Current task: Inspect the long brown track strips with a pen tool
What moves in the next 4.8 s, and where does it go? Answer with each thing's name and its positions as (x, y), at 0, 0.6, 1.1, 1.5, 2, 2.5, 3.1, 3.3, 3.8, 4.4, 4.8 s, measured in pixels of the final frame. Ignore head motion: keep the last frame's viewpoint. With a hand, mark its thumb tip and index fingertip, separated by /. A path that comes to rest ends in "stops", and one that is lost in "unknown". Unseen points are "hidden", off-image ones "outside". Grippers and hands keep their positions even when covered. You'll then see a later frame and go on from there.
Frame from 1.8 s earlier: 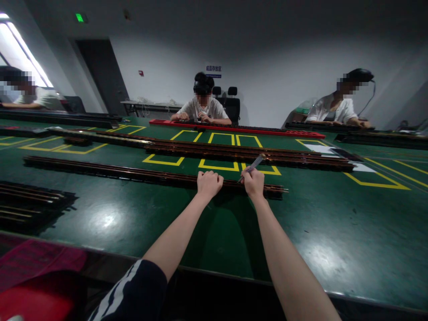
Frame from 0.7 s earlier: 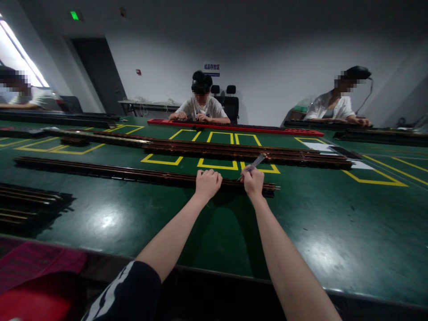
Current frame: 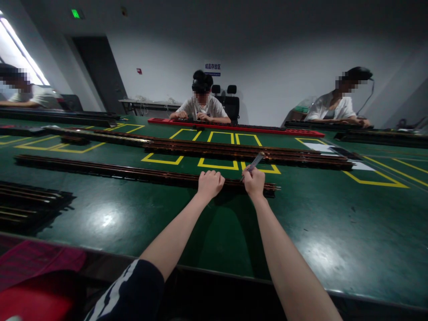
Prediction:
bundle of long brown track strips: (147, 176) (142, 175) (136, 175) (137, 174) (137, 174) (137, 174) (132, 173) stops
left hand: (221, 176)/(219, 182) (215, 173)/(214, 183) (212, 172)/(212, 179) (224, 176)/(221, 181) (222, 175)/(220, 182) (221, 175)/(219, 183) (214, 172)/(213, 183) stops
right hand: (244, 169)/(242, 176) (235, 170)/(234, 176) (236, 167)/(237, 175) stops

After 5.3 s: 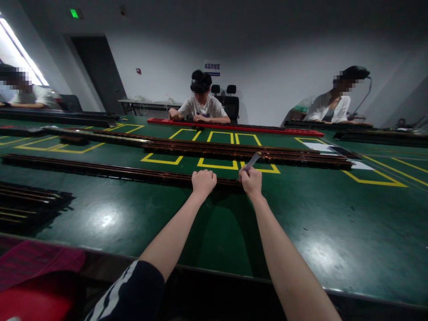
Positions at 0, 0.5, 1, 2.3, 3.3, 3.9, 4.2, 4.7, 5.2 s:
bundle of long brown track strips: (130, 174) (130, 174) (130, 174) (124, 173) (123, 172) (127, 173) (124, 172) stops
left hand: (213, 172)/(213, 183) (213, 172)/(213, 183) (213, 172)/(212, 183) (213, 173)/(213, 183) (229, 179)/(226, 182) (229, 176)/(226, 182) (226, 175)/(223, 182) (217, 173)/(216, 179) (214, 172)/(213, 180)

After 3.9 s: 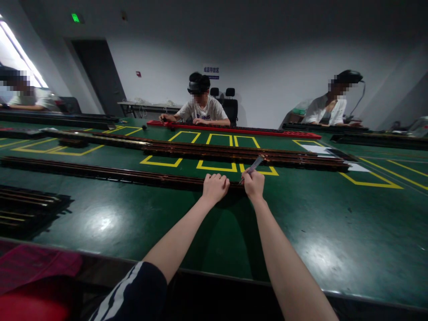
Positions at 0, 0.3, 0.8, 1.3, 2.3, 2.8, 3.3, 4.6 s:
left hand: (228, 179)/(225, 184) (226, 177)/(222, 184) (217, 175)/(215, 182) stops

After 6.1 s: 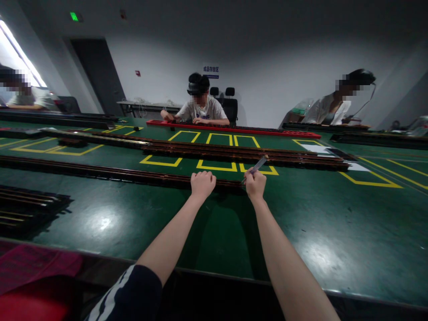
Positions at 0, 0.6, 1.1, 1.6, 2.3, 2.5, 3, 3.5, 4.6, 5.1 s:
bundle of long brown track strips: (120, 175) (120, 175) (121, 174) (120, 174) (118, 174) (116, 174) (122, 175) (140, 174) (158, 175) (170, 176)
translucent gray pen tool: (256, 167) (256, 167) (262, 168) (271, 168) (229, 183) (224, 184) (223, 187) (236, 183) stops
left hand: (213, 174)/(212, 182) (213, 175)/(212, 183) (213, 175)/(212, 183) (213, 174)/(212, 183) (211, 174)/(211, 179) (209, 174)/(208, 180) (207, 173)/(207, 178) (209, 173)/(209, 174) stops
right hand: (247, 170)/(245, 178) (246, 166)/(245, 178) (252, 172)/(249, 177) (260, 171)/(255, 175) (228, 177)/(225, 180) (222, 179)/(222, 181) (219, 187)/(221, 184) (236, 184)/(232, 180) (235, 183)/(234, 180) (237, 184)/(236, 181)

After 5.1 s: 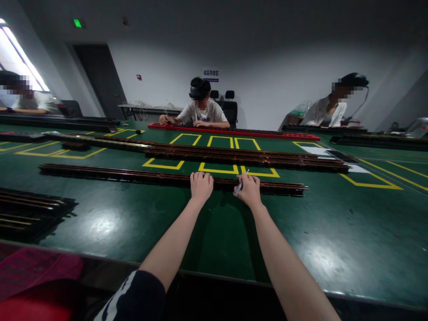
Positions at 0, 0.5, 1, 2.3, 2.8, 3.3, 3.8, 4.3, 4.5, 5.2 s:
bundle of long brown track strips: (173, 179) (183, 179) (190, 179) (218, 181) (219, 182) (224, 183) (236, 184) (237, 184) (244, 185) (251, 186)
right hand: (239, 187)/(238, 183) (241, 185)/(236, 184) (240, 184)/(236, 184) (250, 184)/(249, 180) (244, 186)/(242, 181) (237, 185)/(240, 182) (244, 187)/(243, 180) (240, 186)/(241, 180) (244, 185)/(242, 180) (240, 186)/(242, 180)

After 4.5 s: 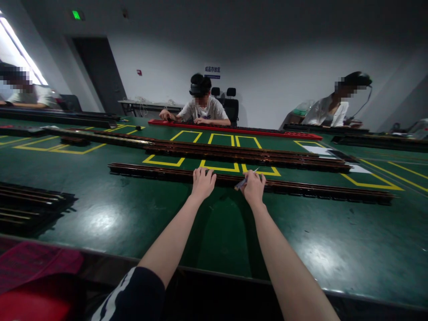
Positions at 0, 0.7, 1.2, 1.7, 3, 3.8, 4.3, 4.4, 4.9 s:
bundle of long brown track strips: (245, 184) (252, 184) (262, 186) (275, 187) (284, 188) (301, 189) (302, 189) (302, 189) (297, 190)
translucent gray pen tool: (243, 183) (242, 182) (241, 183) (242, 186) (235, 184) (238, 184) (236, 186) (237, 184) (234, 187)
right hand: (245, 184)/(243, 179) (241, 184)/(243, 178) (239, 184)/(242, 180) (243, 185)/(242, 180) (236, 184)/(235, 179) (238, 184)/(236, 179) (239, 184)/(235, 180) (238, 183)/(236, 180) (234, 184)/(232, 181)

